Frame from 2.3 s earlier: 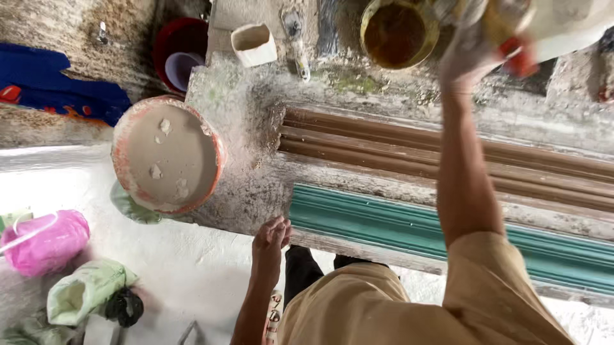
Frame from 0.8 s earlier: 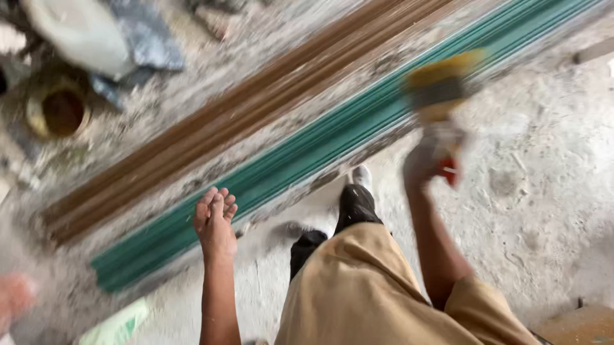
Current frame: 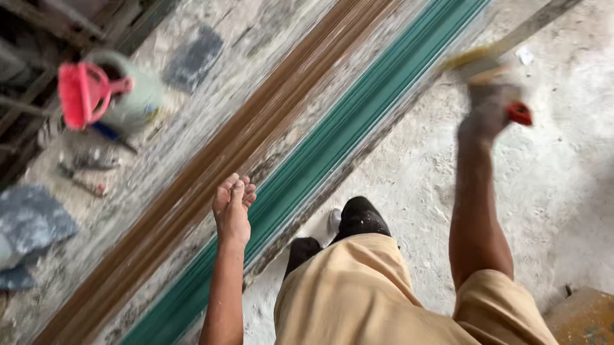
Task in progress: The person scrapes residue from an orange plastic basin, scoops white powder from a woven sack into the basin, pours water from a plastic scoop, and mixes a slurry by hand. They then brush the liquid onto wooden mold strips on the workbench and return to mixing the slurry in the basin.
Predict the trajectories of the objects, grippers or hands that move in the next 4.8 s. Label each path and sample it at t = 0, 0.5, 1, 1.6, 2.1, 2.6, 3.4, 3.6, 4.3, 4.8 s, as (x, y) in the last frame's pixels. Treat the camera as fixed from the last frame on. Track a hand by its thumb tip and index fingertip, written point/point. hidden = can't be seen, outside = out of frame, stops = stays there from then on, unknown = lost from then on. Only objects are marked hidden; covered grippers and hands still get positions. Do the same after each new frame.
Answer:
wide paintbrush with red-tipped handle: (487, 79) outside outside (473, 56) (471, 89) (305, 148) (280, 224) (133, 296) outside (187, 252)
left hand: (239, 181)/(239, 173) (295, 127)/(293, 123) (276, 135)/(275, 132) (210, 212)/(211, 206) (194, 267)/(194, 259) (157, 305)/(160, 295) outside outside outside outside
right hand: (514, 80)/(506, 74) outside outside (455, 58)/(466, 57) (440, 78)/(455, 72) (312, 143)/(313, 135) (223, 215)/(230, 208) (143, 292)/(143, 282) outside (180, 255)/(185, 251)

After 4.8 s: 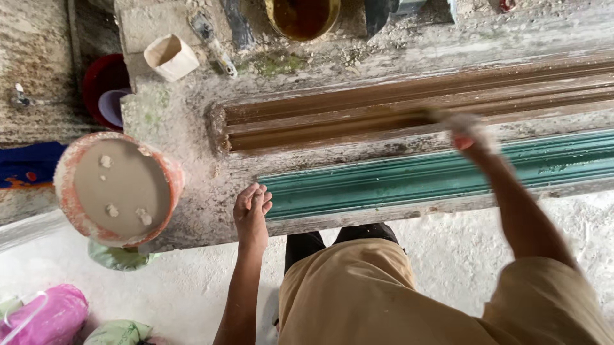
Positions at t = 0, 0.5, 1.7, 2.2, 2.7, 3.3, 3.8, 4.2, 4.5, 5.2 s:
wide paintbrush with red-tipped handle: (447, 125) (325, 104) (563, 89) (247, 123) (388, 97) (482, 110) (245, 130) (285, 121) (433, 126) (372, 144)
left hand: (259, 193)/(257, 186) (260, 190)/(260, 182) (313, 174)/(312, 168) (251, 193)/(252, 186) (264, 187)/(263, 181) (289, 194)/(288, 189) (234, 219)/(233, 212) (251, 210)/(250, 201) (278, 192)/(276, 185) (345, 161)/(341, 156)
right hand: (441, 123)/(437, 121) (321, 97)/(314, 98) (574, 71)/(588, 67) (240, 114)/(245, 108) (376, 84)/(392, 103) (482, 98)/(482, 106) (229, 132)/(236, 131) (278, 131)/(280, 123) (430, 129)/(420, 115) (383, 150)/(386, 148)

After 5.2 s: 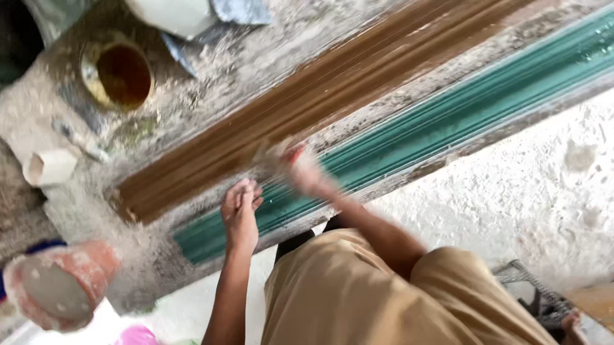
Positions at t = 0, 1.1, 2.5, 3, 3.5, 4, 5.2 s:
wide paintbrush with red-tipped handle: (276, 158) (192, 236) (337, 170) outside (341, 152) outside outside
left hand: (246, 191)/(246, 185) (173, 268)/(173, 261) (201, 236)/(199, 228) (277, 179)/(275, 174) (311, 146)/(308, 139) (371, 130)/(365, 124) (497, 67)/(485, 61)
right hand: (289, 160)/(293, 156) (192, 234)/(190, 225) (336, 170)/(338, 167) (595, 30)/(590, 36) (350, 152)/(350, 147) outside outside

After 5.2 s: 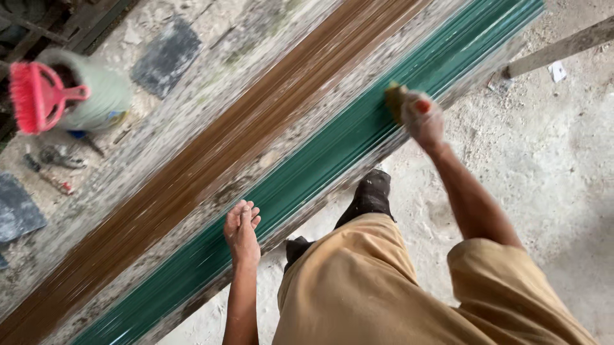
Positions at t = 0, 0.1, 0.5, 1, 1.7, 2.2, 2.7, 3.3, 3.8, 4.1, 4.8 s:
wide paintbrush with red-tipped handle: (403, 103) (456, 58) (436, 47) outside (308, 160) (389, 125) outside (218, 182) (214, 184) (343, 89) outside
left hand: (246, 206)/(244, 199) (270, 185)/(267, 179) (298, 170)/(294, 165) (298, 160)/(295, 156) (257, 193)/(256, 188) (247, 195)/(246, 191) (274, 190)/(272, 185) (202, 247)/(204, 240) (192, 286)/(192, 280) (194, 237)/(194, 230) (280, 162)/(279, 158)
right hand: (401, 99)/(402, 93) (455, 50)/(457, 47) (430, 50)/(431, 45) outside (306, 175)/(299, 158) (402, 121)/(395, 118) outside (207, 184)/(214, 177) (218, 188)/(202, 184) (351, 94)/(337, 76) outside

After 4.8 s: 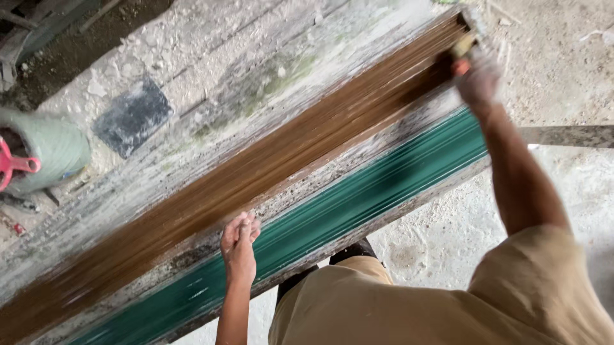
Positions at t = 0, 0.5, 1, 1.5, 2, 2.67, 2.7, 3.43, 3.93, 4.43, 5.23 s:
wide paintbrush with red-tipped handle: (464, 52) (431, 43) (430, 48) (323, 105) outside (274, 152) (262, 158) (48, 292) (226, 177) (398, 87) (239, 180)
left hand: (245, 223)/(246, 215) (244, 223)/(244, 217) (237, 212)/(237, 205) (251, 184)/(250, 177) (237, 193)/(236, 186) (206, 231)/(210, 223) (201, 235)/(205, 228) (94, 333)/(98, 326) (124, 296)/(125, 287) (191, 246)/(190, 240) (181, 234)/(178, 228)
right hand: (460, 47)/(464, 58) (431, 43)/(428, 40) (427, 53)/(414, 39) (329, 109)/(321, 100) outside (265, 146)/(275, 138) (254, 153)/(263, 145) (47, 293)/(38, 294) (218, 191)/(232, 169) (399, 84)/(407, 86) (231, 191)/(233, 187)

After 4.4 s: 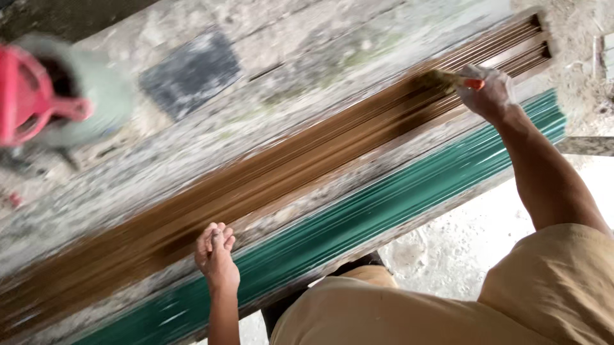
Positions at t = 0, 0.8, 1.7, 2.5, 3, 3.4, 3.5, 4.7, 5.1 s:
wide paintbrush with red-tipped handle: (451, 81) (278, 162) (533, 33) (487, 75) (373, 139) (200, 221) (240, 200) (171, 209) (157, 233)
left hand: (216, 233)/(214, 227) (224, 215)/(219, 208) (261, 196)/(257, 189) (259, 191)/(256, 184) (244, 213)/(242, 205) (167, 272)/(161, 267) (172, 273)/(166, 267) (141, 298)/(135, 292) (92, 340)/(87, 335)
right hand: (454, 77)/(459, 81) (270, 173)/(273, 169) (551, 20)/(554, 15) (494, 66)/(486, 68) (365, 142)/(388, 129) (218, 220)/(208, 215) (249, 204)/(237, 196) (162, 219)/(169, 207) (166, 239)/(179, 232)

